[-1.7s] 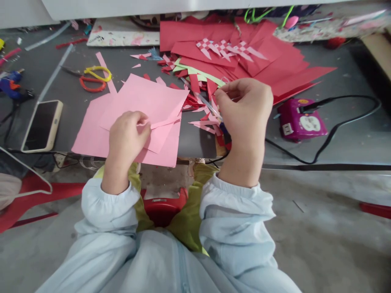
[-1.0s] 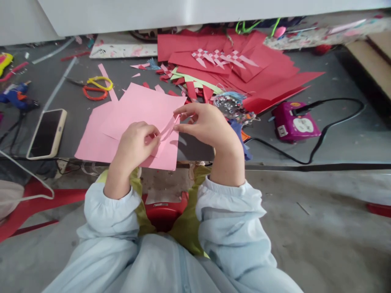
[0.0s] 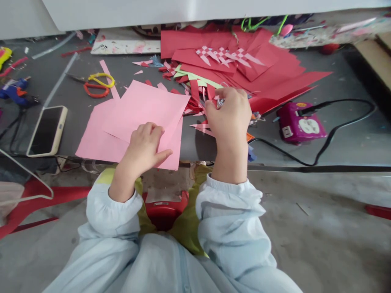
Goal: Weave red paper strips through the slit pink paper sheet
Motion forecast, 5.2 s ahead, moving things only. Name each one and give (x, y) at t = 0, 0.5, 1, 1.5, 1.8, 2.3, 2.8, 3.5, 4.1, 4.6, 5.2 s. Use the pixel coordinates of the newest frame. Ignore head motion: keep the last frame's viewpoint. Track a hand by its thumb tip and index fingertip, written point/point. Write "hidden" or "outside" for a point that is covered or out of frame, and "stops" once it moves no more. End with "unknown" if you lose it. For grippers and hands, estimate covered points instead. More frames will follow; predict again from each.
square pink paper sheet: (147, 112) (147, 112) (147, 112) (144, 112) (144, 112) (139, 112) (133, 117) (122, 121) (115, 121) (117, 123) (117, 124)
narrow pink paper strip: (171, 129) (172, 127) (171, 129) (167, 132) (165, 131) (154, 130) (139, 148) (138, 152) (129, 151) (133, 152) (133, 152)
left hand: (168, 151)/(163, 133) (163, 148)/(162, 131) (164, 147)/(163, 131) (167, 149)/(160, 128) (159, 140)/(161, 134) (142, 138)/(148, 138) (130, 154)/(132, 150) (126, 160)/(127, 158) (119, 160)/(120, 153) (138, 172)/(136, 156) (135, 171)/(135, 156)
right hand: (209, 103)/(211, 93) (194, 116)/(186, 114) (191, 117)/(180, 111) (189, 117)/(173, 112) (184, 118)/(174, 111) (165, 124)/(159, 123) (150, 142)/(149, 145) (148, 147)/(149, 150) (136, 149)/(140, 153) stops

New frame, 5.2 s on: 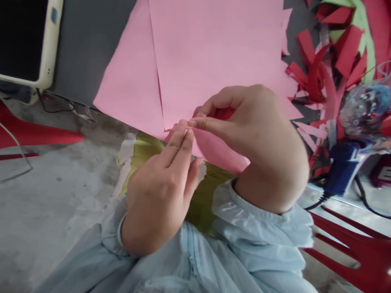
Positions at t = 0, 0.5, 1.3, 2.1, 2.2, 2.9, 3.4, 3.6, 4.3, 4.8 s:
narrow pink paper strip: (189, 125) (188, 125) (187, 125) (186, 125) (186, 125) (185, 126) stops
left hand: (196, 161)/(199, 134) (194, 162)/(192, 133) (197, 162)/(188, 133) (196, 163)/(186, 137) (196, 163)/(186, 137) (197, 165)/(185, 135) (199, 167)/(184, 136) (198, 168)/(177, 139) (195, 169)/(177, 140) (201, 167)/(187, 139)

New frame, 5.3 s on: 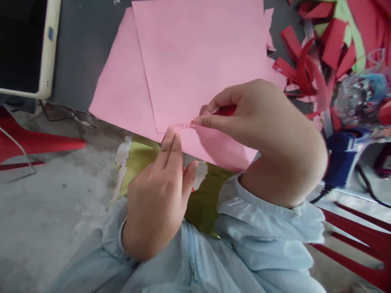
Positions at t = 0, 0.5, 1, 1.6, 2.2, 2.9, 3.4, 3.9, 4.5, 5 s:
narrow pink paper strip: (189, 125) (188, 124) (192, 123) (186, 122) (199, 122) (196, 121) stops
left hand: (191, 163)/(178, 138) (192, 162)/(178, 133) (201, 159)/(194, 130) (193, 155)/(189, 127) (193, 155)/(188, 129) (200, 157)/(194, 130) (213, 160)/(208, 130) (187, 157)/(177, 130) (194, 155)/(185, 129) (208, 157)/(204, 127)
right hand: (195, 121)/(204, 128) (195, 119)/(204, 126) (200, 118)/(211, 127) (193, 118)/(200, 126) (209, 117)/(215, 125) (210, 115)/(213, 123) (213, 114)/(214, 123) (209, 117)/(214, 127) (209, 116)/(212, 125) (212, 117)/(217, 125)

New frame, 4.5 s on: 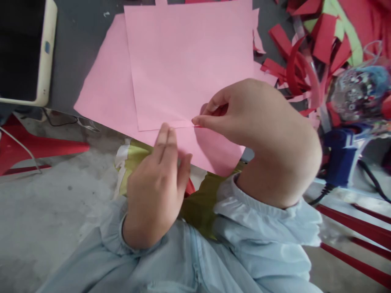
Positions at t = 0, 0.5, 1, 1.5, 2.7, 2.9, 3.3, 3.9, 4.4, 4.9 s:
square pink paper sheet: (191, 63) (190, 63) (190, 62) (189, 62) (188, 62) (189, 62) (179, 64) (176, 64) stops
narrow pink paper strip: (186, 124) (185, 123) (188, 121) (185, 122) (183, 121) (182, 122) (174, 125) (171, 125) stops
left hand: (186, 156)/(176, 131) (200, 158)/(195, 128) (197, 155)/(194, 128) (196, 155)/(193, 128) (220, 162)/(221, 132) (210, 157)/(210, 135) (201, 157)/(199, 132) (202, 156)/(199, 133) (204, 156)/(201, 132) (220, 161)/(221, 130)
right hand: (200, 117)/(204, 126) (202, 118)/(208, 126) (224, 116)/(222, 122) (221, 115)/(224, 123) (223, 115)/(225, 122) (218, 116)/(222, 125) (208, 118)/(212, 126) (225, 116)/(229, 123) (224, 117)/(227, 126) (224, 118)/(229, 126)

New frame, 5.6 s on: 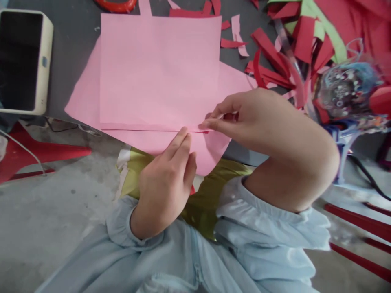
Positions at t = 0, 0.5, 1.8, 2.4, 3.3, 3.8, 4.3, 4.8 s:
left hand: (190, 155)/(193, 138) (193, 155)/(192, 137) (214, 156)/(206, 130) (213, 153)/(204, 127) (180, 157)/(181, 133) (156, 155)/(156, 131) (133, 154)/(130, 133) (123, 153)/(117, 131)
right hand: (207, 124)/(211, 132) (213, 124)/(215, 131) (243, 95)/(264, 120) (237, 103)/(268, 122) (216, 127)/(221, 131) stops

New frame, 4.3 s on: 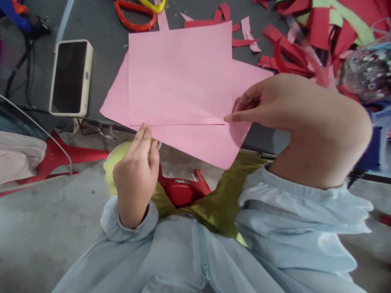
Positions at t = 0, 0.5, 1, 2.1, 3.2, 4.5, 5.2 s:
left hand: (154, 145)/(151, 127) (145, 145)/(139, 127) (156, 144)/(145, 125) (226, 151)/(225, 126) (226, 152)/(230, 132) (149, 140)/(153, 129) (131, 133)/(132, 123)
right hand: (233, 119)/(239, 123) (234, 118)/(238, 122) (232, 119)/(238, 122) (229, 118)/(239, 120) (221, 97)/(217, 108) (222, 101)/(219, 113) (224, 95)/(223, 108)

